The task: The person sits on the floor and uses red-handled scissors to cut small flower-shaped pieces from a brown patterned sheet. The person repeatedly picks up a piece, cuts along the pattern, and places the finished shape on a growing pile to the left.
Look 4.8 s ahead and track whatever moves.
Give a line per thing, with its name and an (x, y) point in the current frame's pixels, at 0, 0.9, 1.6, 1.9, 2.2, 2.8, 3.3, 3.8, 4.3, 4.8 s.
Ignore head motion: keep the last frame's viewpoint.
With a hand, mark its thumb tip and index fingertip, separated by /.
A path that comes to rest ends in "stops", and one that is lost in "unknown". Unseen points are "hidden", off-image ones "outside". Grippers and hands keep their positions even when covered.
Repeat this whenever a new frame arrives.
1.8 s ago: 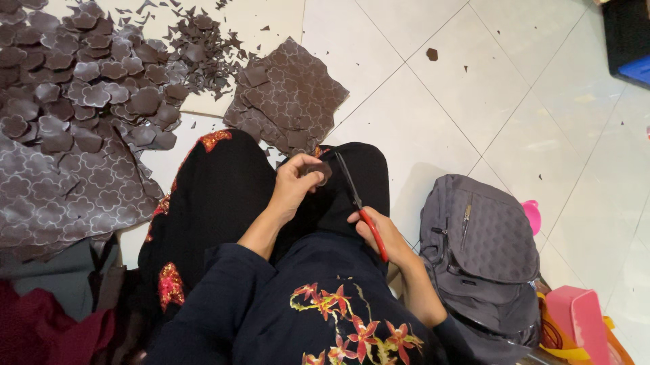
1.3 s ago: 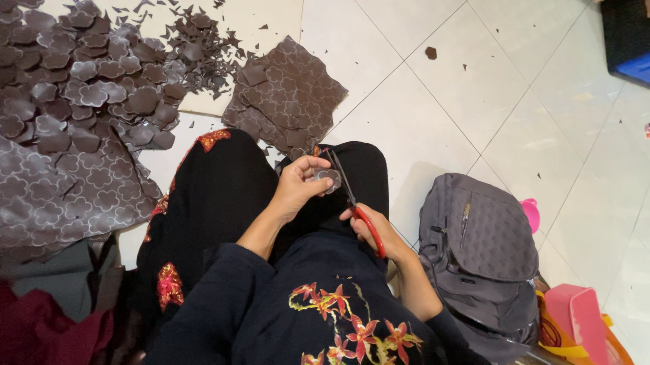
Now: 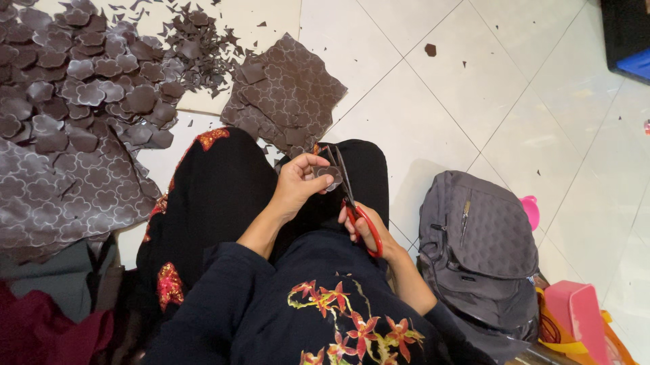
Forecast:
left hand: (332, 176)/(329, 163) (330, 180)/(329, 166) (330, 180)/(325, 162) (330, 182)/(327, 163) (330, 183)/(326, 165) (328, 180)/(324, 162) (328, 178)/(327, 157) (329, 182)/(324, 152) stops
right hand: (362, 221)/(344, 222) (371, 223)/(341, 224) (367, 224)/(342, 224) (370, 224)/(342, 224) (369, 223)/(349, 228) (369, 217)/(364, 231) (363, 223)/(350, 217) (359, 222)/(344, 220) (358, 221)/(345, 226) (364, 225)/(355, 230)

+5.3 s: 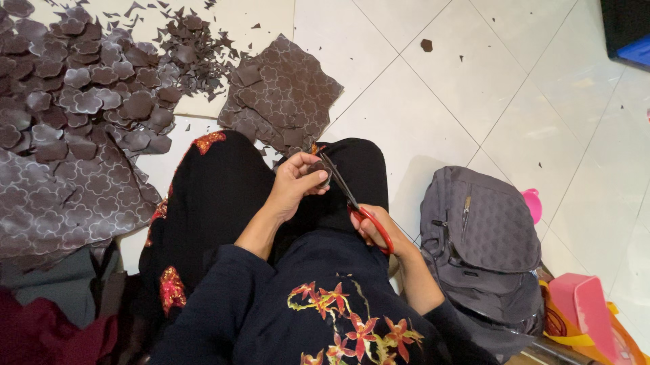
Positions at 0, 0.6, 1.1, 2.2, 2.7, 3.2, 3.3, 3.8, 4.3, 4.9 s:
red-handled scissors: (354, 205) (353, 205) (352, 204) (343, 204) (343, 204) (355, 197) (365, 190) (368, 186) (348, 199) (343, 200)
brown flower-shaped piece: (318, 175) (319, 174) (319, 174) (319, 173) (319, 173) (318, 166) (315, 163) (313, 162) (314, 168) (315, 170)
left hand: (324, 172)/(322, 161) (327, 174)/(324, 158) (324, 172)/(321, 154) (326, 171)/(321, 147) (325, 171)/(321, 148) (323, 164)/(319, 146) (319, 160)/(318, 145) (315, 158)/(317, 145) (322, 167)/(316, 145) (323, 169)/(312, 142)
right hand: (367, 223)/(362, 228) (363, 223)/(349, 225) (370, 219)/(355, 228) (358, 221)/(341, 228) (359, 219)/(344, 229) (356, 205)/(349, 217) (367, 196)/(351, 209) (377, 186)/(351, 204) (347, 214)/(340, 215) (347, 213)/(335, 218)

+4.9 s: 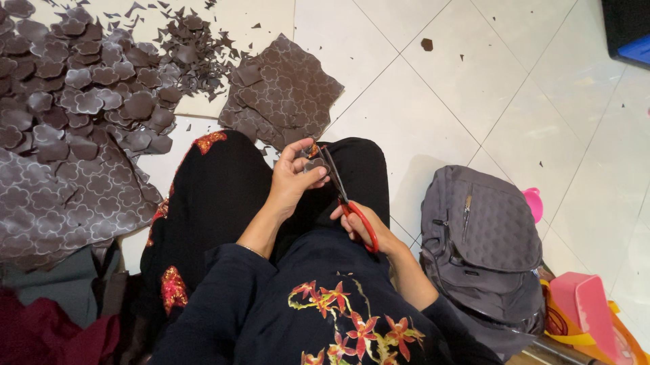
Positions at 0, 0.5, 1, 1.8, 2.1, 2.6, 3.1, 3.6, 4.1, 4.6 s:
red-handled scissors: (344, 200) (344, 201) (349, 202) (367, 186) (367, 185) (367, 184) (343, 195) (341, 197) (346, 197) (350, 206)
brown flower-shaped piece: (316, 169) (316, 169) (315, 170) (313, 151) (308, 151) (304, 154) (313, 162) (317, 164) (314, 161) (312, 153)
left hand: (324, 169)/(312, 142) (323, 170)/(312, 141) (325, 171)/(314, 142) (293, 141)/(310, 135) (308, 151)/(306, 134) (312, 149)/(304, 140) (316, 155)/(312, 147) stops
right hand: (348, 212)/(336, 218) (355, 212)/(341, 224) (359, 210)/(354, 227) (384, 178)/(354, 203) (384, 178)/(353, 203) (382, 178)/(353, 203) (341, 208)/(335, 212) (342, 213)/(330, 213) (345, 212)/(336, 215) (348, 227)/(350, 225)

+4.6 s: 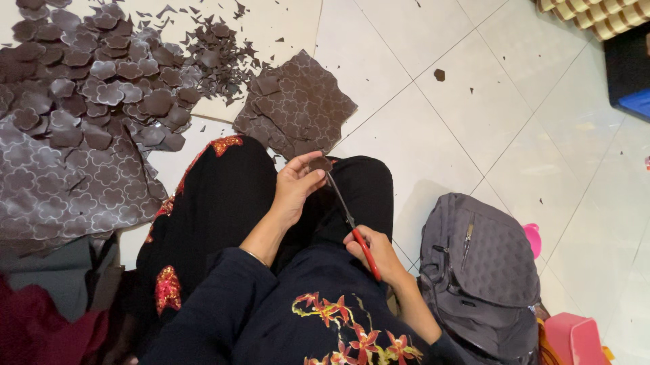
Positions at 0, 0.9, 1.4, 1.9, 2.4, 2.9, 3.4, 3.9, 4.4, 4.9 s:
left hand: (322, 171)/(321, 152) (323, 168)/(320, 158) (323, 168)/(321, 158) (319, 167)/(318, 156) (323, 176)/(310, 163) (325, 178)/(325, 166) (326, 183)/(328, 165) stops

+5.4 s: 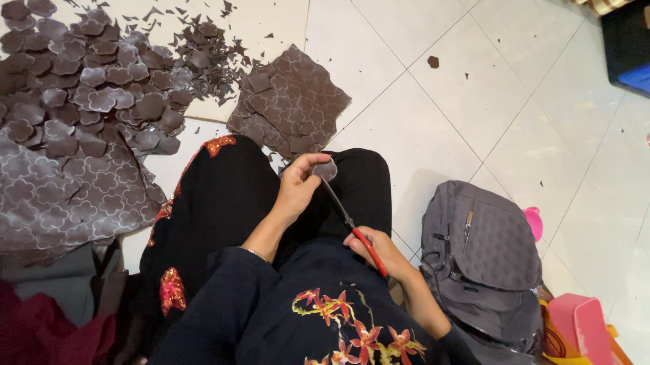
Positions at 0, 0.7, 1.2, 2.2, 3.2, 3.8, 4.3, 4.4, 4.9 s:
red-handled scissors: (350, 223) (354, 223) (352, 221) (366, 211) stops
brown flower-shaped piece: (325, 169) (328, 167) (326, 165) (317, 160) (218, 100) hidden hidden hidden hidden
left hand: (319, 178)/(328, 158) (325, 179)/(329, 157) (324, 176)/(326, 153) (319, 167)/(317, 145) (221, 99)/(199, 85) (311, 155)/(303, 126) (301, 153)/(298, 143) (296, 141)/(294, 139) (299, 143)/(298, 133)
right hand: (349, 241)/(348, 244) (356, 236)/(351, 246) (357, 232)/(350, 246) (377, 208)/(353, 232) stops

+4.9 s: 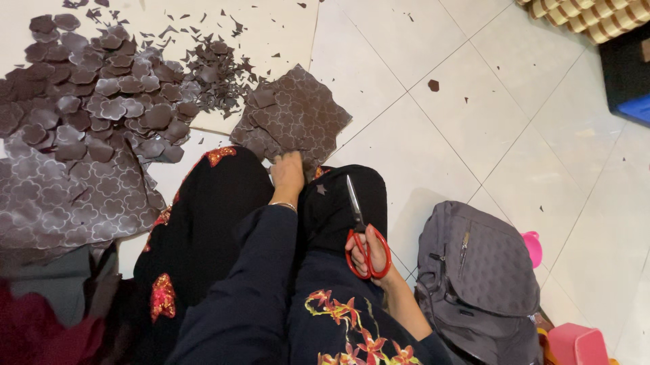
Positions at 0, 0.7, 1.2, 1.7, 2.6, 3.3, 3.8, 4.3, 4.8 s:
red-handled scissors: (360, 226) (359, 226) (358, 224) (369, 241) (368, 256) stops
brown patterned piece with flower outline: hidden (300, 165) (323, 157) (342, 199) (349, 215) stops
left hand: (300, 157)/(299, 148) (298, 147)/(301, 144) (322, 147)/(325, 146) (350, 206)/(345, 197) (353, 222)/(347, 214) stops
right hand: (372, 220)/(346, 246) (372, 222)/(347, 248) (365, 229)/(342, 242) (367, 272)/(349, 238) (379, 295)/(344, 255) (389, 289)/(349, 268) (392, 290)/(353, 266) (397, 294)/(347, 267) (401, 294)/(349, 262)

